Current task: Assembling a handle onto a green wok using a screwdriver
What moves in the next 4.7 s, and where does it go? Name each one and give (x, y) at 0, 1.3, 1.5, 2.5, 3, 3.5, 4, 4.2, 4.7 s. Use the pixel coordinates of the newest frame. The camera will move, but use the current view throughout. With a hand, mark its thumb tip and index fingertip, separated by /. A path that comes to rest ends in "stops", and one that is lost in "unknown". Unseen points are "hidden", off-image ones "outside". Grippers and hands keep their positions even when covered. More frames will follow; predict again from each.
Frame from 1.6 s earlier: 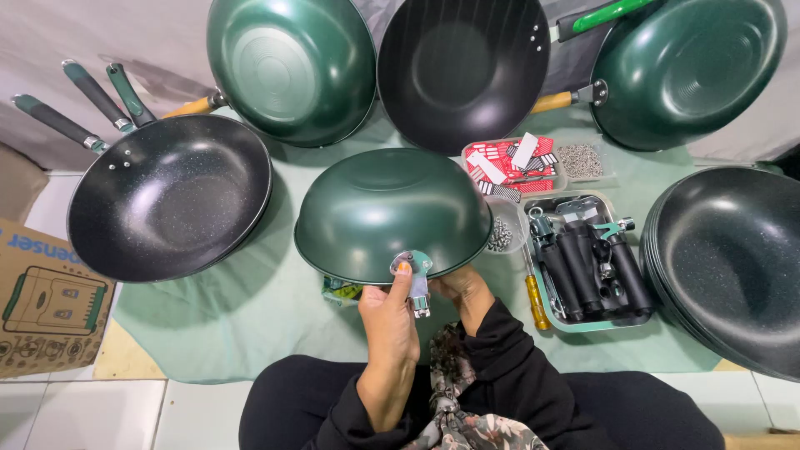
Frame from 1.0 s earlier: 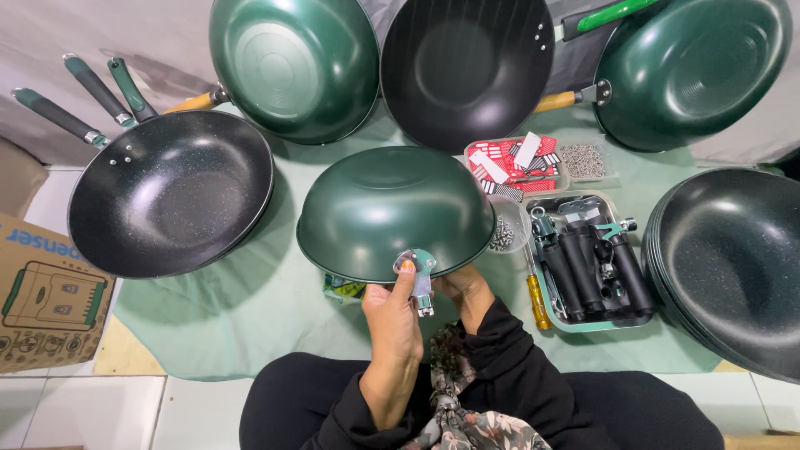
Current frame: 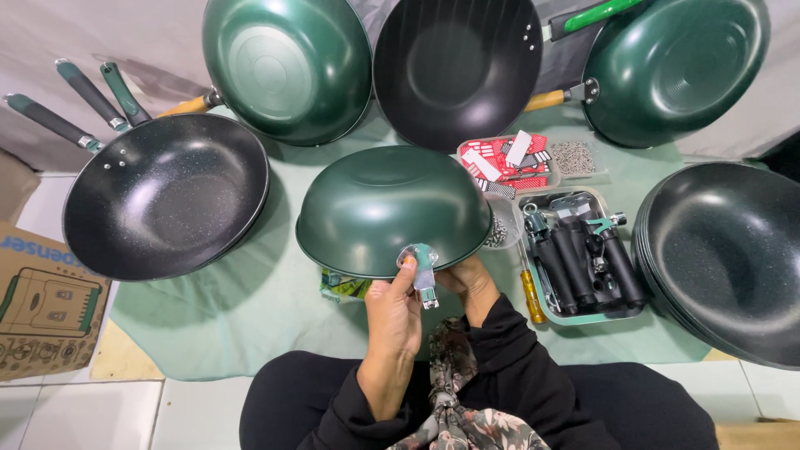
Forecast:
left hand: (413, 262)/(404, 252) (397, 252)/(390, 278) (397, 253)/(389, 278) (402, 263)/(399, 259) (405, 264)/(399, 258) (408, 256)/(403, 260) (400, 265)/(404, 271) (398, 266)/(403, 268) (399, 267)/(403, 275)
right hand: (434, 253)/(424, 233) (498, 220)/(497, 218) (497, 219)/(491, 215) (482, 219)/(484, 211) (499, 203)/(503, 201) (450, 219)/(447, 208) (414, 260)/(412, 257) stops

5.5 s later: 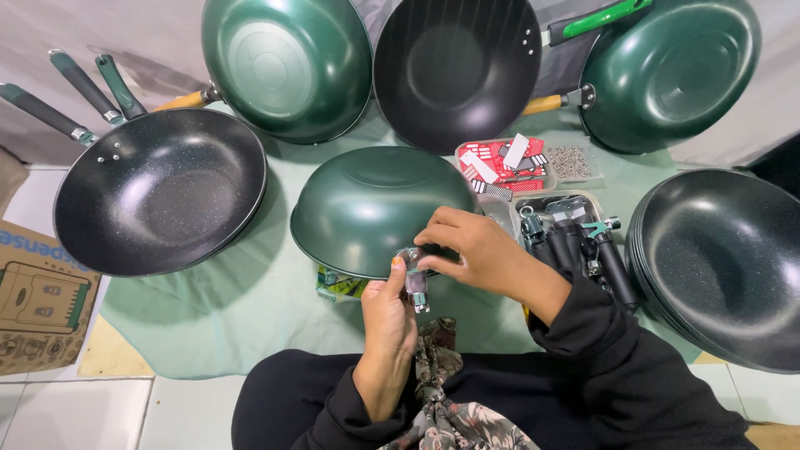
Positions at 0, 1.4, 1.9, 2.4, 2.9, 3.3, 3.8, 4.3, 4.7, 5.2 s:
right hand: (417, 262)/(424, 247) (417, 249)/(415, 250) (410, 252)/(421, 256) (417, 245)/(425, 245) (410, 250)/(416, 257) (404, 253)/(420, 255) (421, 235)/(427, 237) (408, 248)/(418, 255) (405, 253)/(418, 253) (422, 236)/(427, 238)

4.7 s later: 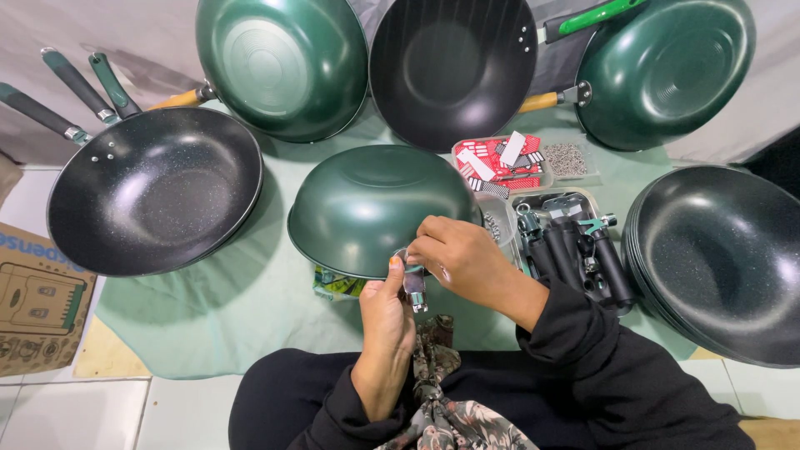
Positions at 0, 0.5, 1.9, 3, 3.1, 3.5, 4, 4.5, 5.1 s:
right hand: (405, 252)/(418, 252) (422, 235)/(427, 237) (423, 234)/(428, 237) (403, 248)/(424, 254) (403, 250)/(424, 253) (410, 243)/(424, 248) (406, 247)/(415, 254) (402, 250)/(420, 254) (403, 250)/(419, 249)

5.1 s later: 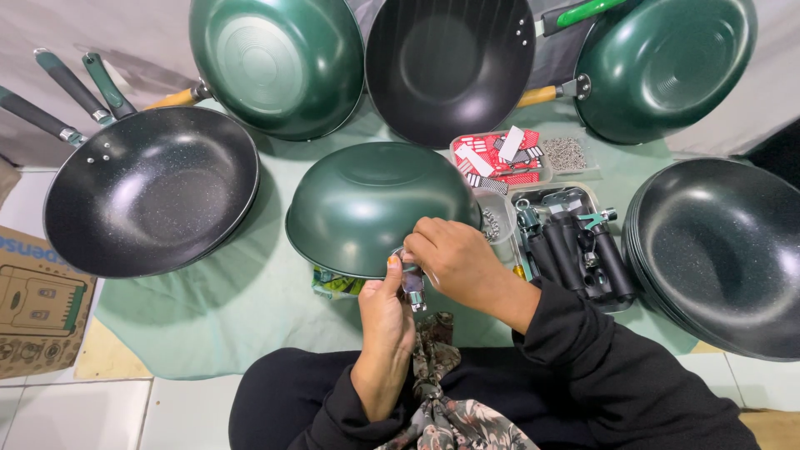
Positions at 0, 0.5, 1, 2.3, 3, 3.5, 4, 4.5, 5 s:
metal handle bracket: (412, 281) (413, 282) (412, 281) (413, 267) (415, 265) (418, 260) (418, 264) stops
left hand: (391, 260)/(395, 270) (391, 260)/(395, 270) (390, 259)/(396, 262) (396, 255)/(393, 255) (395, 258)/(390, 259) (400, 254)/(391, 252) stops
right hand: (400, 249)/(416, 248) (404, 252)/(418, 251) (404, 251)/(418, 250) (485, 219)/(481, 215) (476, 213)/(477, 211) (488, 225)/(488, 217) (425, 322)/(420, 312) (408, 289)/(403, 286) (425, 258)/(414, 255)

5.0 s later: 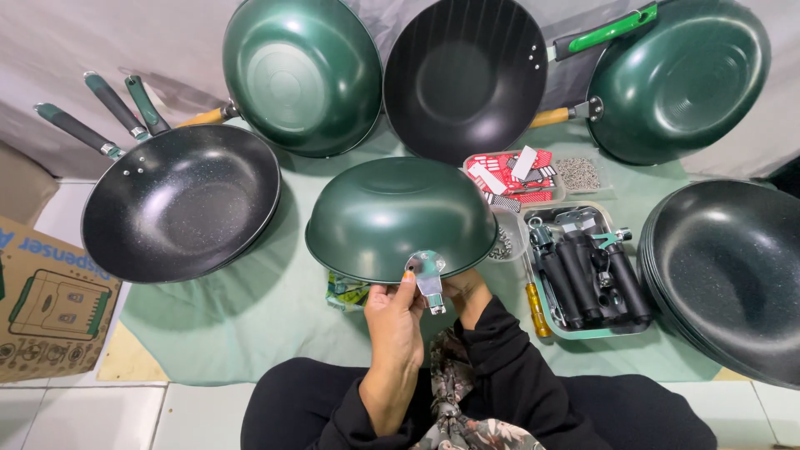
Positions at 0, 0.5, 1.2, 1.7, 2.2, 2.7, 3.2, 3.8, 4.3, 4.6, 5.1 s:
right hand: (438, 272)/(427, 269) (417, 260)/(418, 262) (436, 274)/(428, 273) (438, 284)/(433, 274) (457, 274)/(451, 264) (502, 243)/(498, 236) (513, 217)/(507, 217) (482, 217)/(487, 223) (483, 213)/(488, 227) (483, 216)/(488, 225) (479, 226)/(485, 224)

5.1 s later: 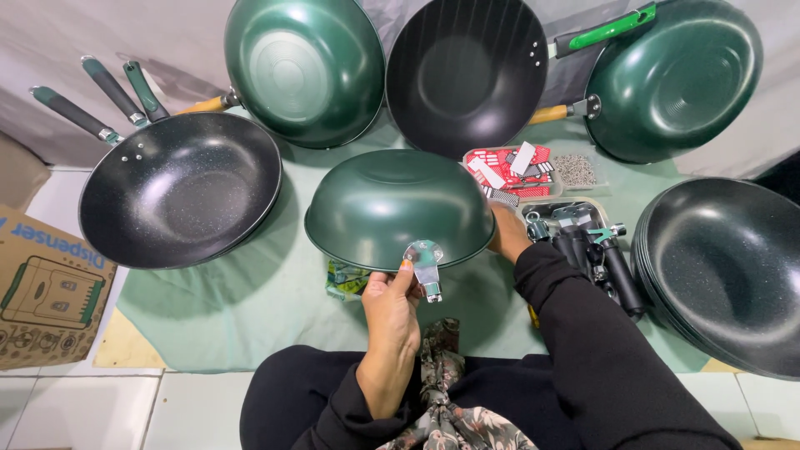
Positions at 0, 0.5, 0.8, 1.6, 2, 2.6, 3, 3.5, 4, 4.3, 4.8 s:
metal handle bracket: (426, 267) (427, 268) (426, 267) (428, 272) (433, 291) stops
right hand: (477, 219)/(482, 217) (479, 214)/(482, 216) (495, 215)/(498, 216) (424, 252)/(422, 249) (402, 264)/(413, 261) (409, 262)/(419, 265) (408, 263)/(428, 264) (409, 260)/(423, 268) (406, 262)/(427, 266) (408, 265)/(419, 269) (404, 269)/(427, 263)

